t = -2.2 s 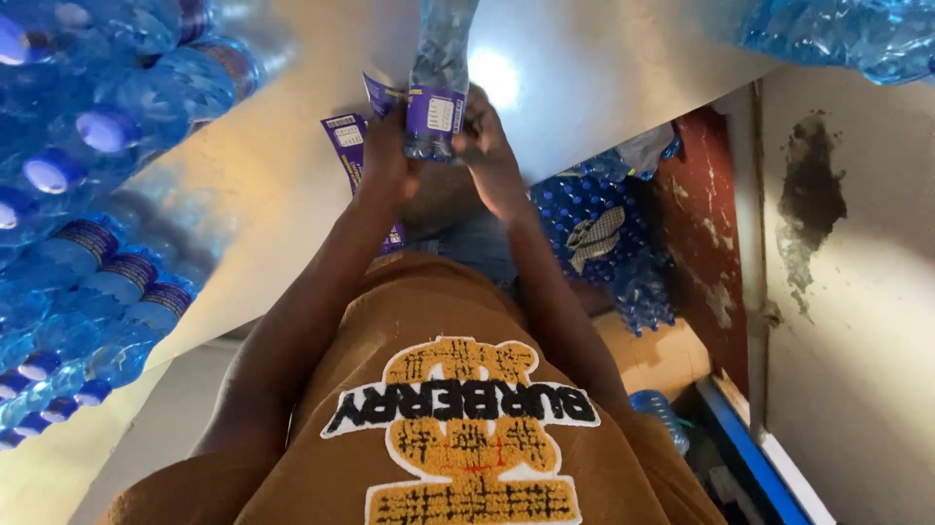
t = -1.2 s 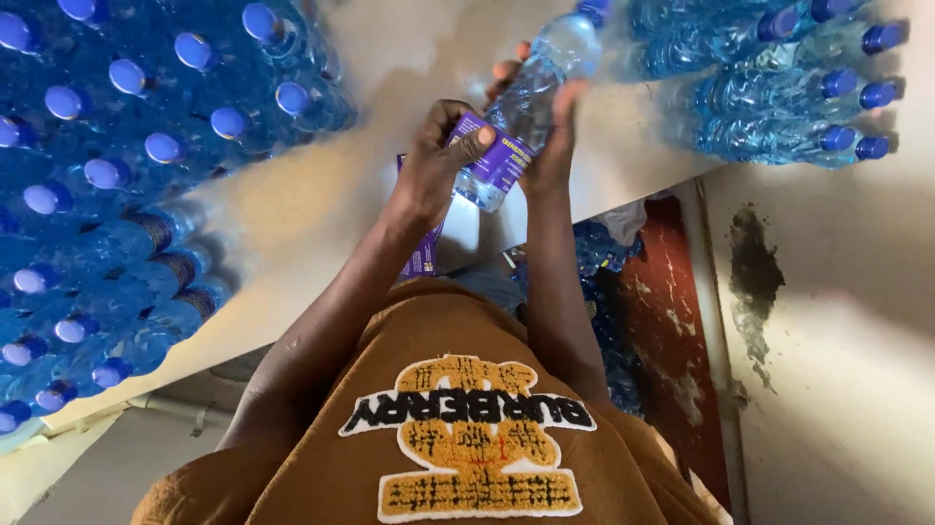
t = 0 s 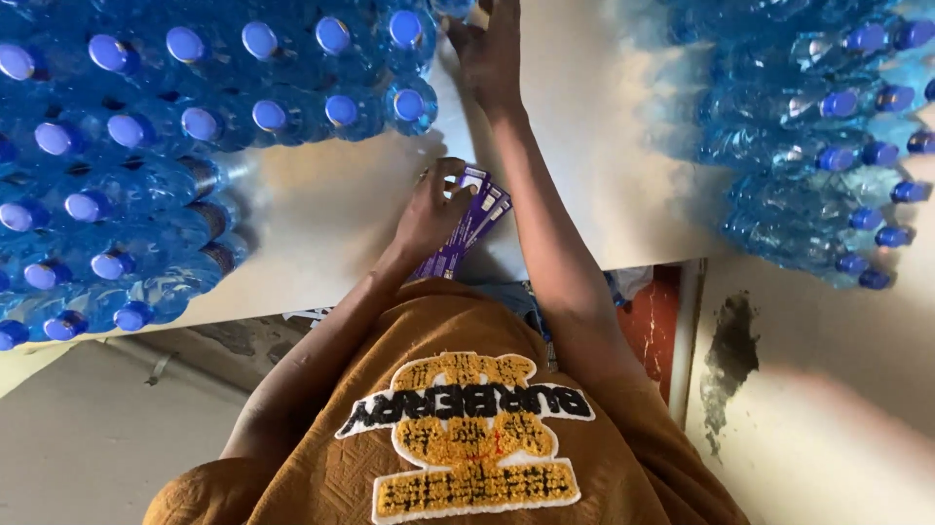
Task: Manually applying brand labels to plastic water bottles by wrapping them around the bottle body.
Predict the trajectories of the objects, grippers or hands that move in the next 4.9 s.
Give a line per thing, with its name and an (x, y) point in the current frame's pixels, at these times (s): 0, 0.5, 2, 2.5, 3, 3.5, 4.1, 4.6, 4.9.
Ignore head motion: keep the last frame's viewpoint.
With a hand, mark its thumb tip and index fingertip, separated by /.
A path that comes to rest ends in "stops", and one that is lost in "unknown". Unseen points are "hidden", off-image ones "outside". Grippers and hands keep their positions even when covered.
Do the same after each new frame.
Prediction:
purple brand label: hidden (465, 223) (479, 236) (502, 263) (453, 269) (377, 324) (226, 316) (331, 349) (322, 360)
left hand: (466, 185)/(465, 169) (453, 183)/(445, 166) (480, 200)/(479, 186) (517, 244)/(520, 237) (448, 255)/(451, 254) (360, 331)/(366, 321) (130, 371)/(146, 365) (310, 339)/(309, 331) (336, 349)/(322, 332)
right hand: (446, 20)/outside (492, 170)/(492, 175) (524, 208)/(518, 201) (552, 252)/(544, 234) (453, 287)/(465, 257) (385, 326)/(386, 307) (368, 316)/(372, 298) (333, 350)/(337, 318) (320, 358)/(323, 347)

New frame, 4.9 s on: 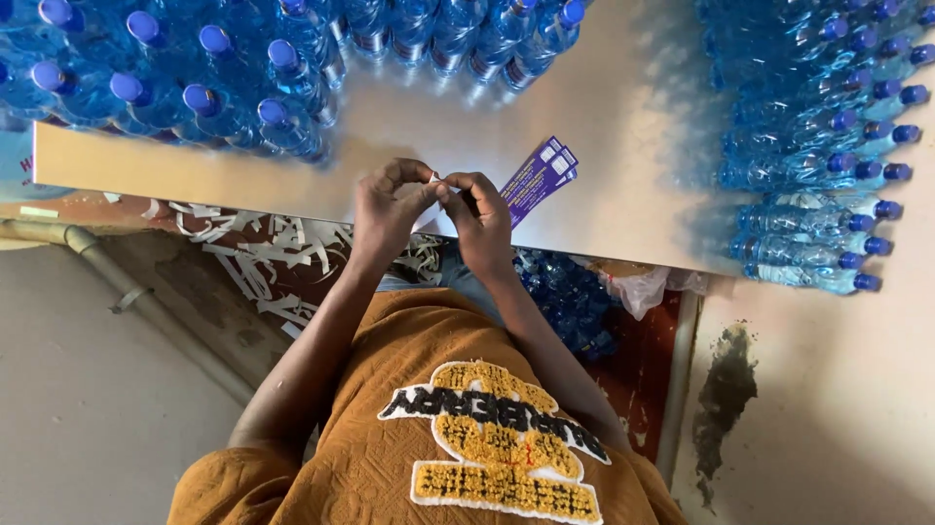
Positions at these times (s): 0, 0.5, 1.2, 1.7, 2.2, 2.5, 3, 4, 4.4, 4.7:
clear plastic water bottle with blue cap: hidden hidden hidden (606, 191) (604, 187) (604, 187) (604, 187) (591, 166) (595, 144) (605, 141)
purple brand label: (432, 198) (641, 210) (668, 316) (672, 197) (591, 210) (576, 208) (574, 210) (567, 184) (571, 162) (568, 151)
white backing paper strip: (393, 222) (370, 236) hidden hidden hidden hidden hidden hidden hidden hidden
left hand: (450, 189)/(436, 177) (378, 247)/(371, 238) (745, 222)/(750, 185) (617, 199)/(614, 178) (593, 191)/(574, 183) (586, 188)/(570, 177) (582, 186)/(565, 177) (556, 167)/(549, 170) (552, 162)/(559, 166) (581, 133)/(565, 135)
right hand: (442, 183)/(440, 182) (684, 246)/(671, 257) (673, 349)/(683, 357) (692, 234)/(694, 238) (617, 230)/(612, 232) (601, 231)/(593, 235) (598, 237)/(590, 244) (605, 188)/(593, 188) (606, 170)/(592, 158) (611, 134)/(591, 139)

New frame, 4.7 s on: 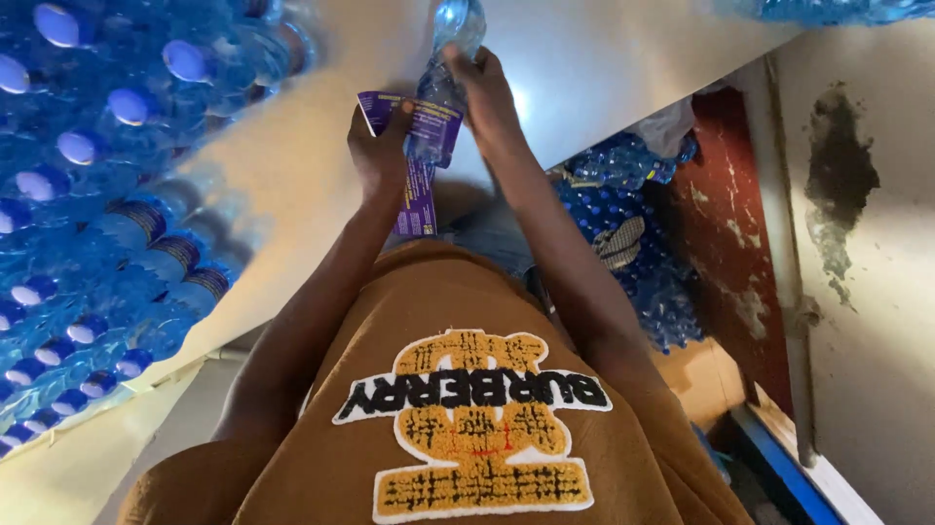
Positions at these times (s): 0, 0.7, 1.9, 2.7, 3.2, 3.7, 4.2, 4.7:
clear plastic water bottle with blue cap: (446, 76) (493, 129) outside outside hidden hidden hidden hidden
purple brand label: (415, 122) (415, 190) hidden hidden hidden hidden hidden hidden
purple brand label: hidden hidden hidden (393, 181) (409, 193) (387, 252) (236, 280) (307, 345)
left hand: (405, 103)/(398, 106) (452, 199)/(421, 135) (328, 186)/(336, 176) (340, 145)/(347, 138) (426, 171)/(441, 150) (389, 238)/(388, 232) (136, 354)/(145, 338) (284, 348)/(287, 321)
right hand: (446, 60)/(446, 49) (615, 80)/(480, 59) outside (406, 102)/(400, 105) (441, 163)/(428, 155) (405, 209)/(390, 201) (396, 266)/(402, 250) (301, 341)/(293, 321)

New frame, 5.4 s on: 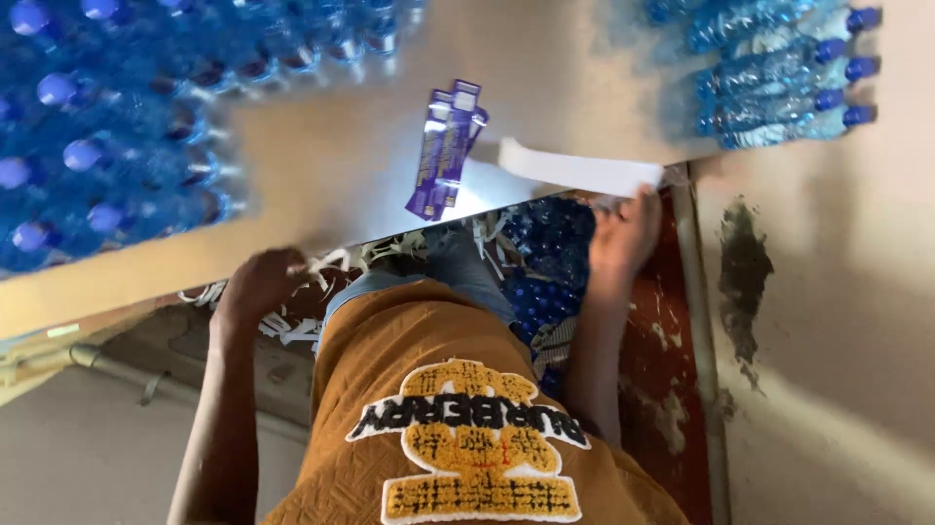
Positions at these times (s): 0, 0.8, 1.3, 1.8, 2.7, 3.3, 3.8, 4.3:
clear plastic water bottle with blue cap: hidden hidden (534, 102) (558, 81) (558, 81) (544, 77) (523, 46) (546, 16)
purple brand label: (580, 171) (611, 231) (617, 54) (531, 114) (504, 140) (494, 127) (479, 99) (479, 68)
right hand: (645, 191)/(642, 199) (618, 258)/(641, 261) (649, 111)/(666, 101) (562, 153)/(572, 147) (550, 164)/(541, 175) (540, 124)/(525, 136) (504, 99)/(496, 90) (530, 34)/(523, 28)

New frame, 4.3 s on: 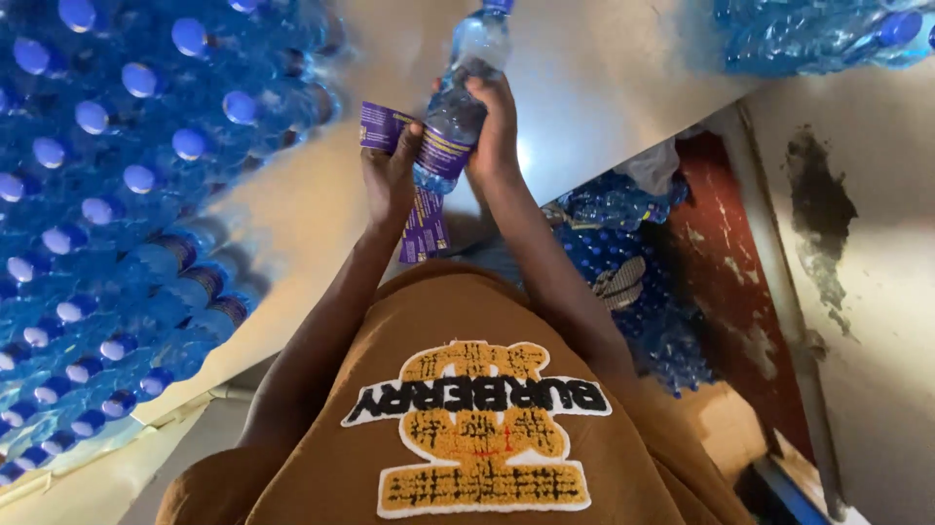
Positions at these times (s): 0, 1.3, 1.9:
clear plastic water bottle with blue cap: (465, 96) (495, 157) (323, 91)
purple brand label: (424, 143) (453, 193) hidden
left hand: (419, 130)/(418, 136) (441, 178)/(433, 148) (348, 221)/(352, 211)
right hand: (467, 87)/(462, 70) (499, 134)/(481, 126) (317, 104)/(329, 49)

